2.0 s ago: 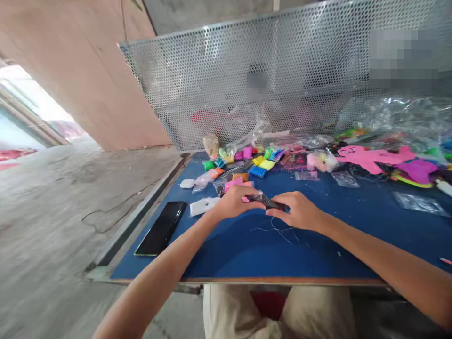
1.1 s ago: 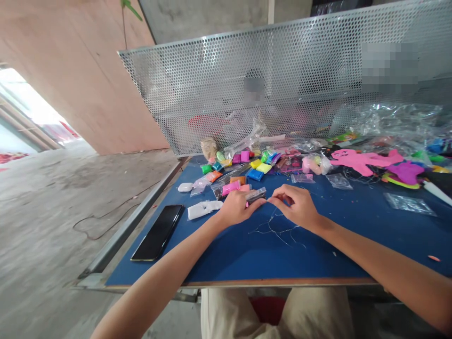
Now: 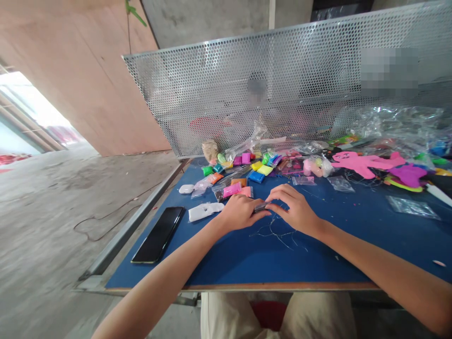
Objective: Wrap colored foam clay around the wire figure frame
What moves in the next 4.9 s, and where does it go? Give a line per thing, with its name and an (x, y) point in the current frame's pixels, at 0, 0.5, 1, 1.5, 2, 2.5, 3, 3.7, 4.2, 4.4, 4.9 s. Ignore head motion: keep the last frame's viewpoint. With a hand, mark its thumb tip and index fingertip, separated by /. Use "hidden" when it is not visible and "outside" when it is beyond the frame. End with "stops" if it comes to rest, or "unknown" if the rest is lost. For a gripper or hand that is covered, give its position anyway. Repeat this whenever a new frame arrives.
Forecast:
black clay packet: (259, 207) (259, 207) (259, 208) (257, 207) (254, 210) (250, 213) (247, 217) stops
light pink clay packet: (309, 166) (309, 166) (309, 166) (309, 166) (307, 163) (306, 161) (303, 154) (271, 168) (258, 178) (259, 179) (262, 194)
salmon clay packet: (246, 191) (246, 191) (246, 191) (246, 191) (246, 191) (246, 191) (244, 193) (234, 177) (210, 163) (206, 166) (254, 193)
left hand: (269, 215)/(262, 207) (269, 215)/(262, 207) (269, 215)/(261, 208) (264, 212)/(267, 204) (264, 215)/(269, 201) (265, 218)/(261, 209) (245, 197)/(250, 188) (233, 173)/(238, 177) (209, 163)/(214, 161) (204, 163)/(208, 167) (233, 184)/(234, 180)
right hand: (270, 206)/(268, 203) (269, 206)/(269, 206) (268, 207)/(267, 204) (271, 199)/(269, 196) (300, 166)/(309, 160) (303, 167)/(307, 157) (305, 154)/(303, 146) (273, 165)/(268, 159) (263, 176)/(258, 169) (264, 177)/(258, 170) (268, 185)/(264, 182)

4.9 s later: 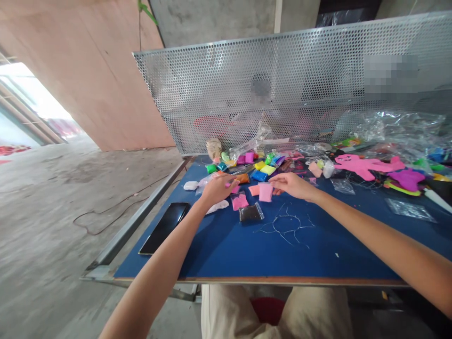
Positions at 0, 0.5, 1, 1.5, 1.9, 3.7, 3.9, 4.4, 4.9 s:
light pink clay packet: (266, 192) (275, 188) stops
peach clay packet: (315, 169) (313, 171) (299, 173) (313, 192) stops
golden yellow clay packet: hidden hidden hidden hidden hidden (235, 161) (236, 161) (236, 164) (232, 273)
bright yellow clay packet: hidden hidden hidden hidden hidden (257, 165) (256, 167) (273, 164) (371, 243)
purple clay packet: hidden hidden hidden hidden (278, 161) (290, 155) stops
left hand: (238, 182)/(238, 178) (235, 183)/(236, 183) (236, 184)/(237, 186) (232, 184)/(234, 184) (233, 186)/(234, 184) (238, 166)/(237, 162) (237, 168)/(234, 162) (240, 174)/(236, 165) (225, 279)/(241, 264)
right hand: (272, 184)/(268, 181) (310, 172)/(315, 168) (312, 147)/(304, 151) (298, 162)/(295, 162) (284, 160)/(276, 160) (262, 168)/(258, 165) (262, 171)/(258, 166) (274, 171)/(274, 165) (365, 253)/(355, 233)

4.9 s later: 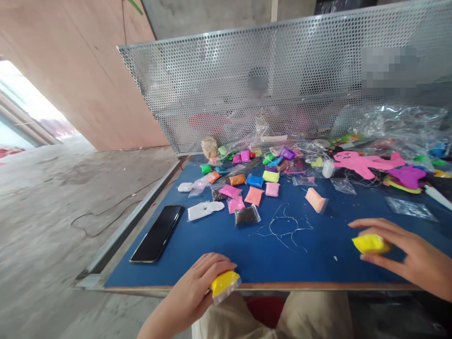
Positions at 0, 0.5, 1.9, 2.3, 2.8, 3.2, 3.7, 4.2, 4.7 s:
golden yellow clay packet: (225, 284) (265, 244) (259, 198) stops
bright yellow clay packet: (370, 244) (313, 197) (289, 180) stops
white clay piece: (205, 209) (205, 209) (225, 211) (252, 185) (260, 209) (258, 208) (261, 200) (261, 209) (262, 212)
left hand: (219, 288)/(235, 271) (262, 249)/(275, 238) (229, 213)/(218, 213) (255, 194)/(256, 193) (259, 212)/(261, 204) (265, 214)/(262, 198) (269, 210)/(266, 193) (259, 205)/(262, 203) (255, 213)/(257, 212)
right hand: (364, 255)/(354, 235) (311, 207)/(312, 202) unknown

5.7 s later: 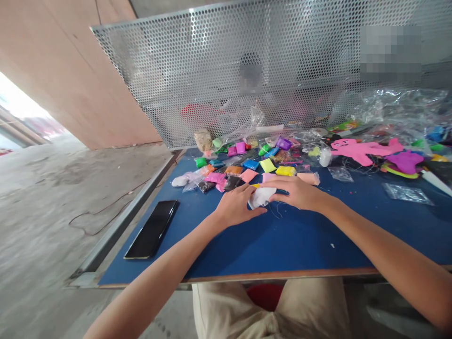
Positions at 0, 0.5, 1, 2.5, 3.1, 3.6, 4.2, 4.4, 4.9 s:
white clay piece: (261, 196) (259, 195) (258, 198) (253, 199) (256, 214) (255, 216) (256, 215) (252, 211) (253, 192)
left hand: (266, 210)/(257, 195) (260, 202)/(256, 193) (246, 198)/(255, 191) (255, 202)/(260, 205) (262, 211)/(255, 208) (257, 209)/(253, 210) (263, 213)/(256, 211) (262, 210)/(255, 213) (265, 198)/(259, 190)
right hand: (270, 200)/(259, 188) (271, 196)/(265, 190) (266, 204)/(260, 200) (261, 201)/(260, 199) (258, 217)/(250, 197) (255, 212)/(253, 201) (257, 207)/(256, 205) (259, 209)/(254, 203) (265, 194)/(259, 187)

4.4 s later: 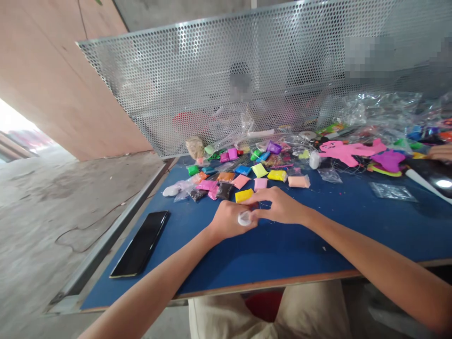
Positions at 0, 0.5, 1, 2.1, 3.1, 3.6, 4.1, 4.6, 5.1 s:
white clay piece: (244, 218) (244, 199) (247, 198) (250, 200) (253, 210) (251, 209) (252, 206) (248, 200) (251, 202)
left hand: (255, 216)/(248, 220) (257, 204)/(251, 196) (256, 207)/(252, 204) (253, 198)/(259, 193) (261, 213)/(266, 202) (257, 211)/(263, 198) (256, 207)/(261, 193) (247, 203)/(256, 189) (253, 205)/(255, 187)
right hand: (251, 215)/(245, 210) (256, 200)/(251, 193) (253, 204)/(252, 200) (257, 205)/(250, 190) (261, 209)/(257, 207) (260, 207)/(255, 204) (259, 212)/(252, 200) (252, 208)/(248, 198) (254, 209)/(246, 197)

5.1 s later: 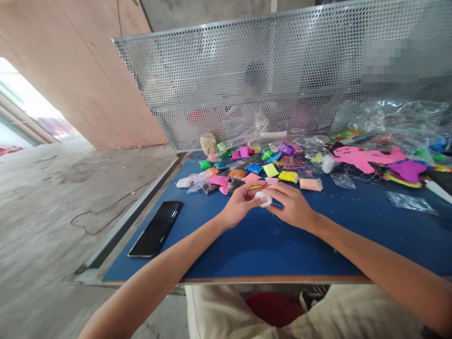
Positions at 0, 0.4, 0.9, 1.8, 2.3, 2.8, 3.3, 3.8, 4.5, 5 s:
left hand: (267, 201)/(268, 184) (264, 201)/(268, 185) (265, 196)/(269, 186) (266, 212)/(272, 194) (268, 205)/(271, 191) (267, 214)/(274, 188) (268, 207)/(264, 198) (269, 207)/(256, 210) (265, 205)/(255, 207) (266, 208)/(258, 207)
right hand: (266, 205)/(259, 193) (263, 208)/(260, 194) (265, 204)/(262, 193) (266, 208)/(262, 201) (267, 207)/(263, 199) (271, 201)/(267, 194) (269, 202)/(266, 201) (270, 199)/(270, 200) (270, 195)/(270, 197) (272, 196)/(268, 201)

